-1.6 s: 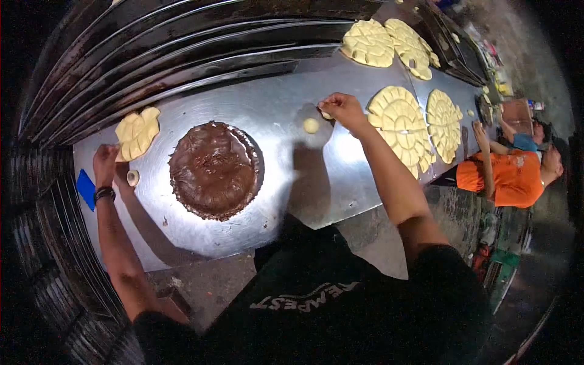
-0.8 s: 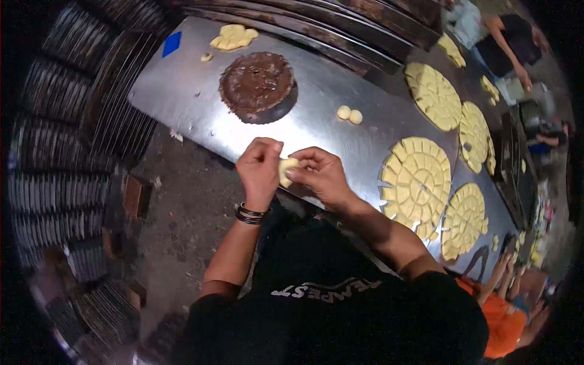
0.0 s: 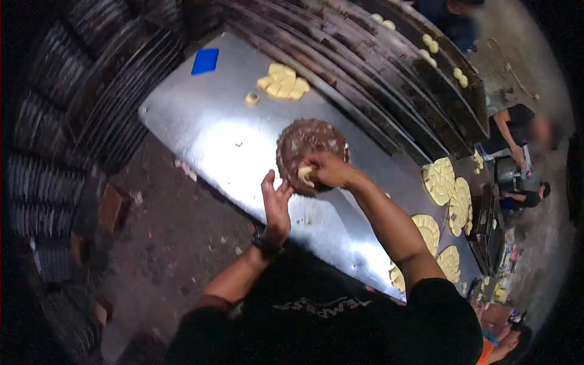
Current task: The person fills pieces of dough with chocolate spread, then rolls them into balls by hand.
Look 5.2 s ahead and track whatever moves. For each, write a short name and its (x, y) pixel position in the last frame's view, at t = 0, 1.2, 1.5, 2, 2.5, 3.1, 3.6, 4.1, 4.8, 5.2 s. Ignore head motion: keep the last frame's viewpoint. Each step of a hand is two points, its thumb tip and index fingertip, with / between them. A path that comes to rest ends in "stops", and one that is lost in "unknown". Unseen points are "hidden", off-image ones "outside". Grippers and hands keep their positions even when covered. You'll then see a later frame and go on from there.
small dough piece: (306, 174) (368, 250) (368, 240) hidden hidden (386, 190) (383, 186) stops
small dough piece: hidden hidden hidden hidden hidden (244, 76) (349, 245) (335, 249) (321, 187) (370, 247)
left hand: (264, 184)/(272, 170) (367, 256)/(367, 245) (360, 252)/(362, 250) (350, 229)/(351, 220) (269, 117)/(262, 115) (244, 65)/(241, 65) (350, 225)/(344, 230) (316, 230)/(321, 214) (271, 186)/(287, 173) (361, 240)/(364, 239)
right hand: (309, 177)/(303, 169) (375, 250)/(375, 243) (369, 250)/(371, 245) (358, 257)/(359, 252) (374, 250)/(376, 246) (388, 185)/(387, 188) (357, 246)/(357, 226) (339, 249)/(324, 232) (333, 186)/(321, 172) (377, 250)/(369, 236)

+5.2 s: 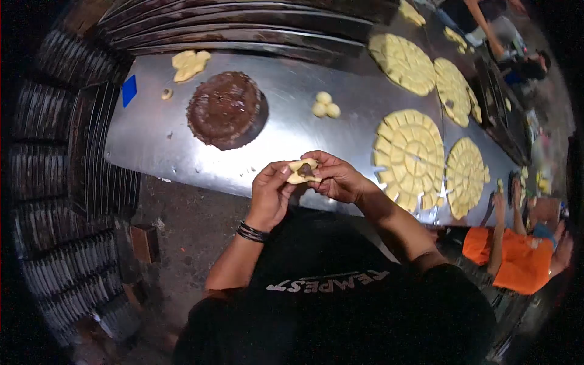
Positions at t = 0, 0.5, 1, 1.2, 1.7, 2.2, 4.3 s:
small dough piece: (304, 171) (321, 185) (252, 173) (260, 174) hidden hidden hidden
left hand: (285, 167)/(290, 164) (303, 188)/(314, 176) (229, 175)/(244, 165) (238, 173)/(258, 166) (259, 181)/(277, 176) (246, 145)/(268, 147) unknown
right hand: (317, 172)/(302, 158) (325, 182)/(324, 172) (262, 172)/(255, 164) (270, 172)/(264, 162) (318, 181)/(328, 179) (323, 159)/(325, 153) unknown

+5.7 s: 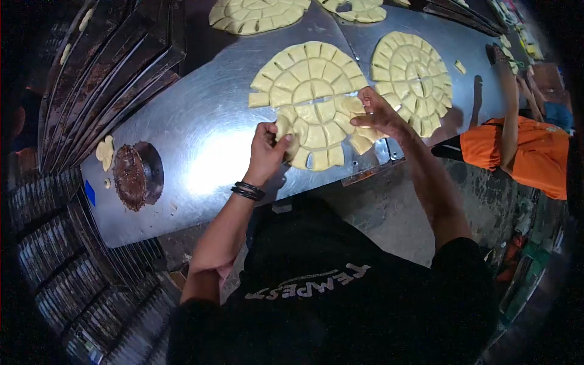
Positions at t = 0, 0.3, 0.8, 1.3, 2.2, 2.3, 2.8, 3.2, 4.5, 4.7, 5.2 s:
half round of scored dough: (321, 130) (324, 137) (196, 114) (183, 102) stops
small dough piece: hidden hidden (374, 138) (378, 134) (158, 250) (141, 243) (125, 207) (149, 216) (181, 242) (190, 232) hidden
left hand: (289, 136)/(277, 131) (295, 124)/(297, 117) (139, 108)/(152, 97) (213, 155)/(216, 147) (152, 232)/(145, 219) (139, 238)/(137, 224) (129, 229)/(138, 209) (141, 223)/(150, 206) (174, 262)/(174, 249) (185, 254)/(186, 240) (176, 254)/(178, 243)
right hand: (352, 121)/(355, 100) (333, 131)/(335, 103) (209, 108)/(213, 80) (388, 120)/(394, 118) (165, 241)/(157, 220) (149, 234)/(141, 222) (131, 203)/(131, 198) (154, 210)/(146, 199) (185, 238)/(176, 236) (191, 230)/(186, 229) (212, 203)/(216, 198)

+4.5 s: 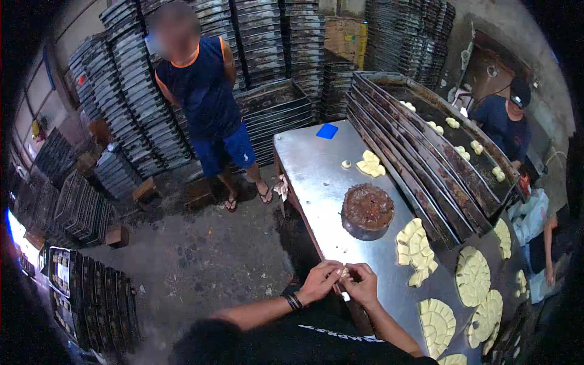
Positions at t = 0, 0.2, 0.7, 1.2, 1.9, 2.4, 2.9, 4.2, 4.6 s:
small dough piece: (345, 272) (352, 280) hidden hidden (383, 275) stops
small dough piece: hidden hidden hidden hidden hidden (433, 291) (403, 294) (377, 239) (371, 286)
left hand: (341, 272)/(344, 268) (348, 283)/(351, 280) (341, 271)/(345, 270) (347, 248)/(351, 250) (357, 248)/(360, 252) (375, 278)/(377, 281) (411, 279)/(410, 273) (352, 217)/(365, 222) (369, 275)/(373, 275)
right hand: (347, 275)/(349, 267) (355, 282)/(357, 278) (368, 294)/(371, 297) (373, 290)/(376, 288) (397, 274)/(402, 272) (433, 290)/(437, 288) (405, 297)/(411, 294) (387, 236)/(382, 223) (381, 292)/(381, 280)

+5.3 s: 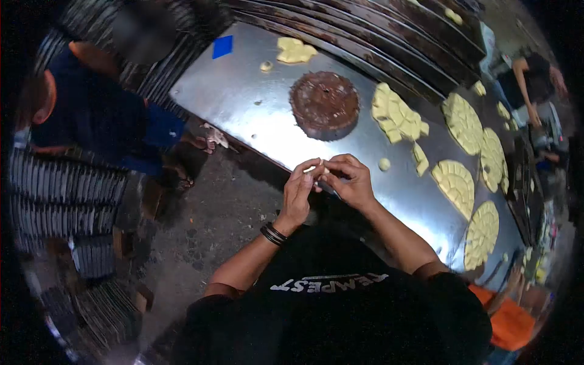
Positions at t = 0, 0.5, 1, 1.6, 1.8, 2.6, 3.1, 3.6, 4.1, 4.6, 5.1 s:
small dough piece: (320, 170) (379, 191) hidden hidden hidden (394, 166) stops
small dough piece: (394, 136) (394, 136) (394, 136) (394, 136) (394, 136) (394, 135) (394, 174) (316, 116) (315, 111) (351, 183) (301, 192)
left hand: (306, 172)/(323, 168) (363, 182)/(382, 187) (352, 226)/(361, 221) (340, 175)/(352, 177) (347, 155)/(356, 159) (360, 159)/(364, 164) (390, 154)/(380, 144) (276, 128)/(282, 123) (271, 121)/(284, 115) (339, 183)/(340, 178) (296, 198)/(298, 188)
right hand: (330, 177)/(327, 162) (389, 199)/(389, 188) (409, 220)/(412, 220) (405, 208)/(406, 205) (414, 196)/(417, 192) (398, 138)/(403, 135) (396, 178)/(391, 161) (319, 123)/(309, 113) (320, 106)/(311, 100) (365, 185)/(346, 170) (308, 189)/(301, 178)

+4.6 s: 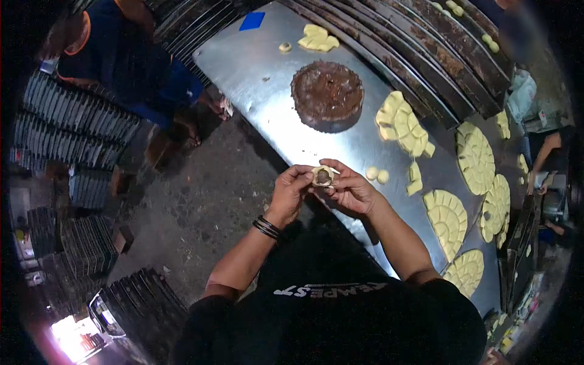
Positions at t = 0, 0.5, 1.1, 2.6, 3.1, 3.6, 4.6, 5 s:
small dough piece: (323, 176) (271, 170) (389, 226) (378, 163) stops
small dough piece: (388, 133) (388, 133) (388, 133) (389, 134) (323, 198) (306, 133) (350, 156) (389, 217)
left hand: (309, 173)/(313, 168) (260, 173)/(266, 164) (321, 199)/(328, 193) (327, 157)/(337, 162) (313, 178)/(302, 166) (272, 129)/(288, 122) (338, 142)/(346, 144) (383, 208)/(386, 209)
right hand: (335, 182)/(322, 162) (278, 170)/(274, 157) (381, 240)/(385, 234) (385, 135)/(394, 138) (323, 206)/(328, 190) (307, 136)/(298, 126) (358, 163)/(353, 142) (390, 220)/(393, 212)

